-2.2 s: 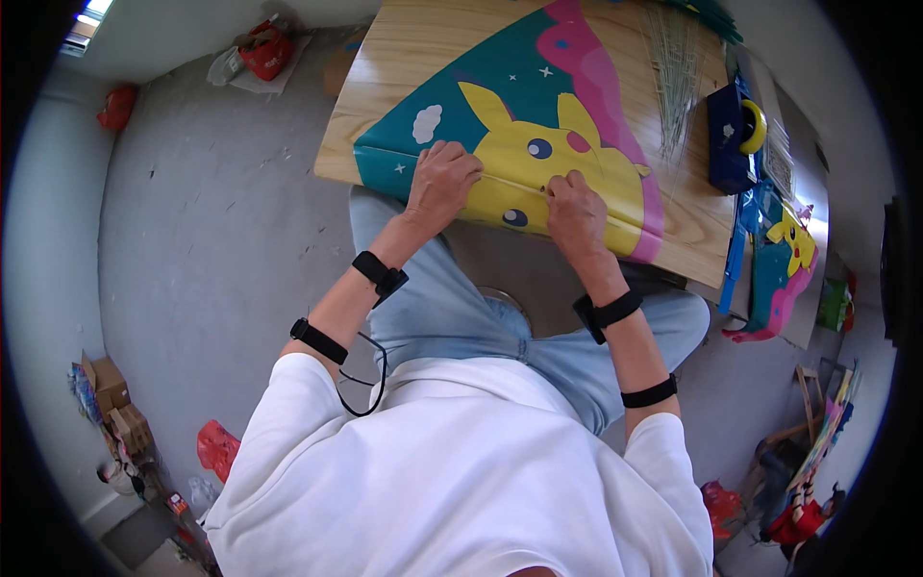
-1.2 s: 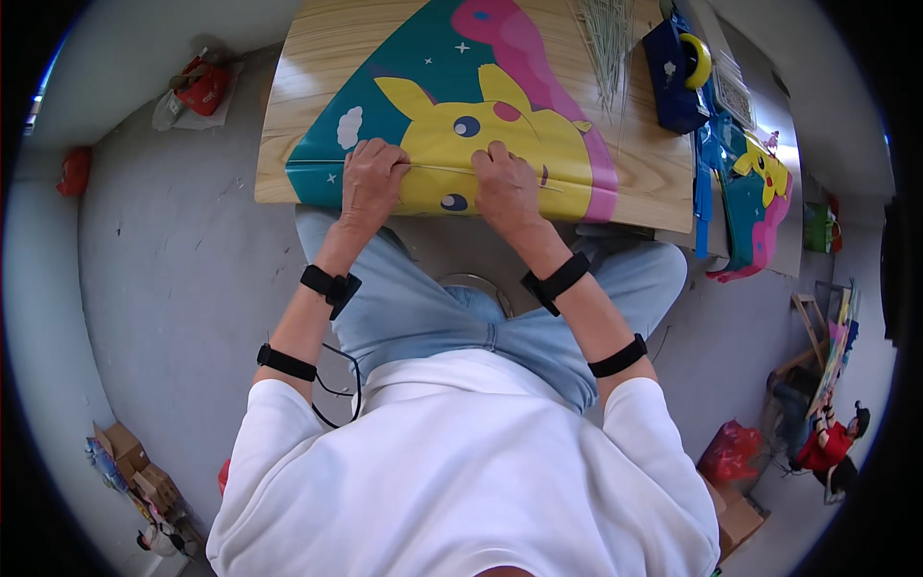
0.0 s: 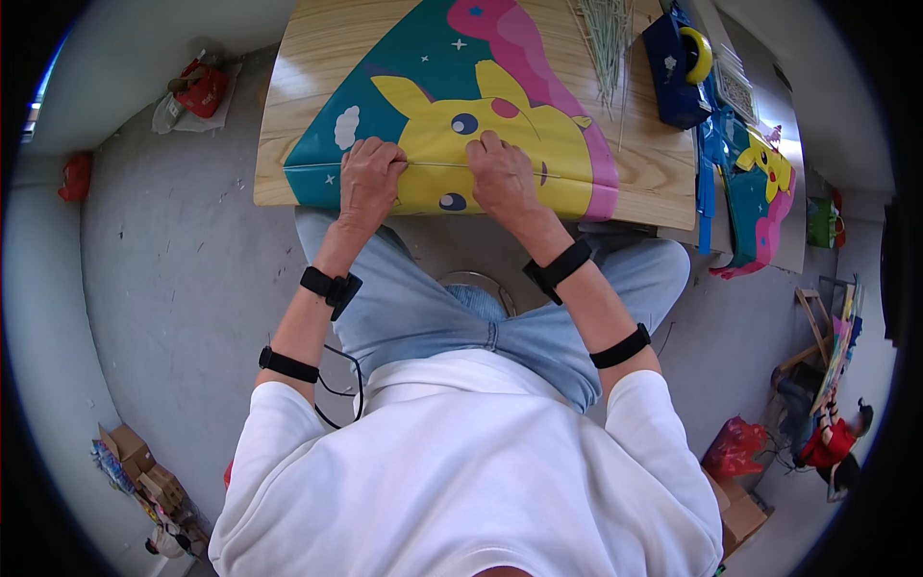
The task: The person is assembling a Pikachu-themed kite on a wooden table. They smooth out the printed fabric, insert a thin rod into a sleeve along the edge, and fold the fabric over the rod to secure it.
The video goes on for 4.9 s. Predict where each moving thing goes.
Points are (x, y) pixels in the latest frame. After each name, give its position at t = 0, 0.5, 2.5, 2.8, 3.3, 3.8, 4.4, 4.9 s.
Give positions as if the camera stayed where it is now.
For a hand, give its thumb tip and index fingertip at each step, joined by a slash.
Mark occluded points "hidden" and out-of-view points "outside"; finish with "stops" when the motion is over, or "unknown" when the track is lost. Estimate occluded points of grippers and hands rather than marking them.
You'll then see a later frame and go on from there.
Pikachu kite sheet: (454, 137) (455, 135) (466, 123) stops
thin white rod: hidden hidden (567, 121) (573, 132) (614, 50) (645, 161) (694, 227) (701, 182)
strip of clear tape: hidden hidden hidden hidden hidden (696, 94) (716, 268) (723, 273)
left hand: (401, 161)/(398, 159) (399, 164)/(397, 159) (567, 128)/(567, 123) (581, 147)/(578, 153) (589, 7)/(585, 14) (646, 156)/(638, 158) (694, 218)/(687, 219) (696, 162)/(691, 160)
right hand: (482, 167)/(477, 160) (498, 156)/(497, 148) (593, 231)/(594, 233) (597, 255)/(600, 261) (710, 114)/(709, 115) (696, 93)/(698, 101) (709, 387)/(706, 390) (707, 392)/(704, 395)

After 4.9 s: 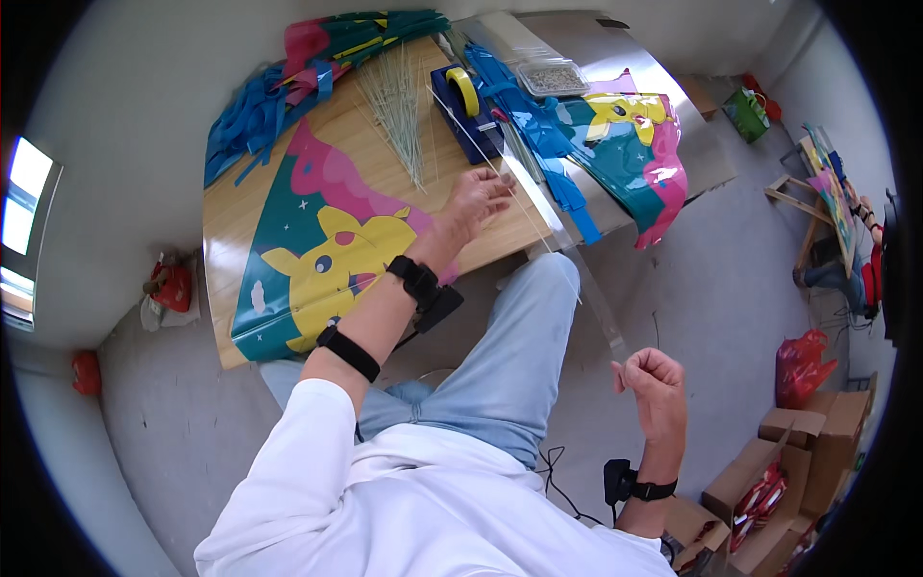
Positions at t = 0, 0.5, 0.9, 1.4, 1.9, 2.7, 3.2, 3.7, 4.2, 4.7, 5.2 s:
thin white rod: (509, 192) (500, 184) (553, 281) (549, 271) (560, 279) (461, 184) (450, 181) (437, 178) stops
strip of clear tape: (570, 252) (581, 270) (584, 298) (564, 281) (577, 299) (562, 261) (554, 254) (552, 250) (289, 269) (282, 329) (310, 307)
left hand: (509, 177)/(505, 178) (485, 161)/(483, 161) (538, 249)/(538, 255) (543, 253)/(540, 257) (547, 242)/(543, 250) (453, 151)/(448, 157) (490, 136)/(488, 140) (485, 134)/(481, 132) (142, 249)/(139, 234) (186, 359)/(184, 357) (224, 335)/(223, 334)
right hand: (630, 368)/(630, 372) (644, 389)/(644, 385) (628, 394)/(628, 387) (622, 399)/(622, 388) (625, 396)/(623, 390) (623, 390)/(624, 385) (616, 385)/(616, 382) (625, 386)/(626, 384) (498, 281)/(497, 272) (415, 264)/(413, 263) (424, 254)/(422, 252)

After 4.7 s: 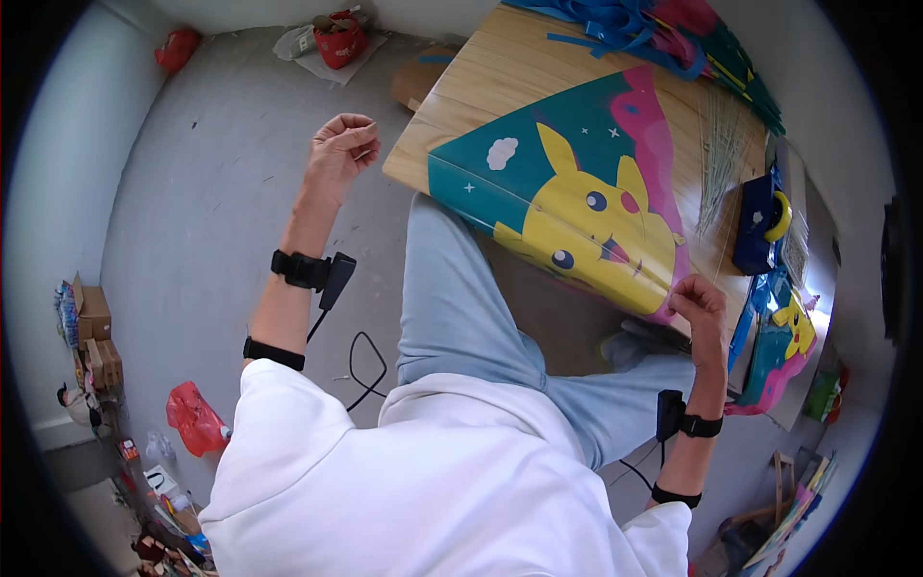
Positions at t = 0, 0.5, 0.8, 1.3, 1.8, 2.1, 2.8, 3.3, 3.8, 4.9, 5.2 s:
left hand: (368, 127)/(367, 123) (418, 140)/(417, 137) (413, 142)/(412, 139) (415, 145)/(413, 140) (423, 143)/(422, 140) (418, 145)/(419, 141) (418, 153)/(418, 149) stops
right hand: (675, 298)/(676, 296) (663, 283)/(664, 280) (659, 280)/(661, 280) (652, 277)/(657, 278) (660, 282)/(664, 284) (661, 284)/(665, 284) (659, 281)/(663, 282) (659, 281)/(663, 283) (655, 280)/(660, 282) (648, 278)/(654, 277) (645, 276)/(656, 278)

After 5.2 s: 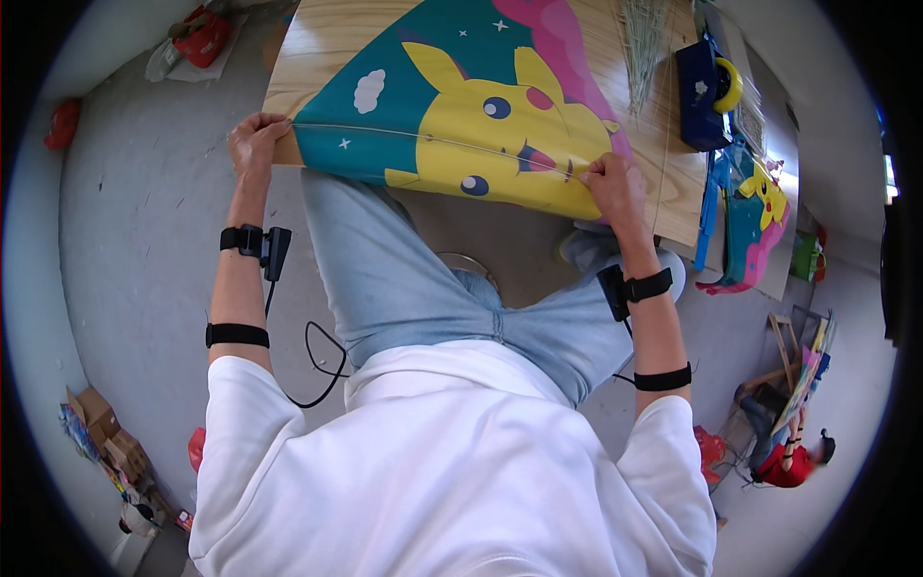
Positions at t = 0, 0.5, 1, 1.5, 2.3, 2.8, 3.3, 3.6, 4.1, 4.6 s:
strip of clear tape: (436, 138) (442, 139) (428, 130) (436, 137) (439, 143) (435, 137) (432, 139) (432, 139) (435, 139) (453, 145)
left hand: (283, 122)/(281, 120) (287, 122)/(286, 118) (281, 123)/(276, 120) (296, 125)/(297, 118) (297, 126)/(297, 120) (295, 125)/(295, 121) (293, 127)/(292, 122) (287, 125)/(288, 121) (370, 127)/(367, 123) (365, 129)/(363, 124)
right hand: (582, 176)/(595, 175) (601, 178)/(610, 174) (415, 124)/(417, 117) (318, 122)/(315, 118) (350, 129)/(348, 126) (420, 140)/(414, 140) (456, 145)/(449, 143) (478, 143)/(473, 140) (457, 145)/(453, 141) (538, 168)/(535, 165)

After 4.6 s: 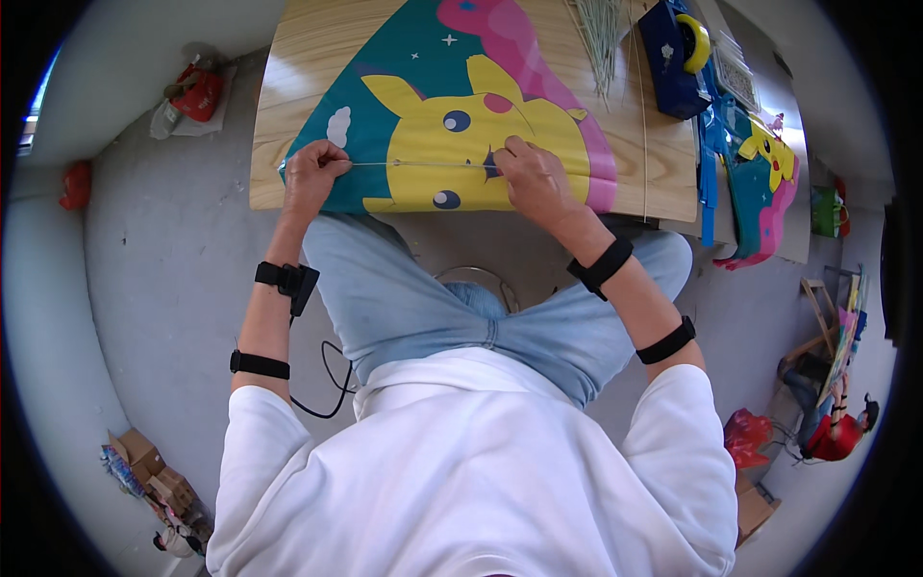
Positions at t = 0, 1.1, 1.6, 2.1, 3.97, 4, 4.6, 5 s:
Pikachu kite sheet: (447, 130) (436, 131) (439, 132) (449, 127) (437, 156) (436, 157) (378, 161) (470, 76)
strip of clear tape: (425, 164) (405, 161) (410, 162) (428, 161) hidden hidden hidden hidden
left hand: (345, 164)/(342, 160) (352, 158)/(352, 154) (335, 161)/(334, 158) (291, 191)/(285, 191) (272, 188)/(288, 182) (270, 189)/(286, 183) (282, 143)/(299, 140) (268, 168)/(249, 135)
right hand: (512, 171)/(506, 169) (422, 161)/(414, 154) (501, 169)/(495, 165) (614, 175)/(614, 171) (622, 191)/(610, 147) (625, 187)/(613, 142) (485, 195)/(473, 93) (558, 100)/(542, 49)

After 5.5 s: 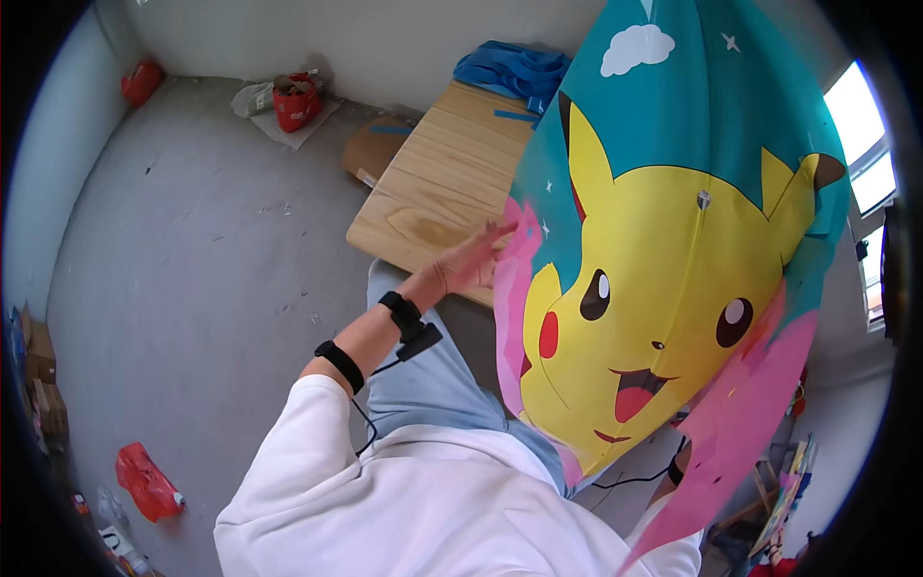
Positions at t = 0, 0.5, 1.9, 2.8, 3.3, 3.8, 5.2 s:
Pikachu kite sheet: (671, 281) (491, 285) (466, 294) stops
left hand: (498, 227)/(520, 225) (339, 238)/(327, 212) (454, 232)/(459, 207) (483, 250)/(485, 248) (483, 251)/(484, 248) (483, 248)/(485, 248) (496, 178)/(496, 165)
right hand: (786, 258)/(780, 237) (602, 282)/(591, 278) (579, 274)/(583, 263) (500, 245)/(501, 237) (499, 245)/(500, 237) (501, 244)/(500, 237) (583, 279)/(580, 255)

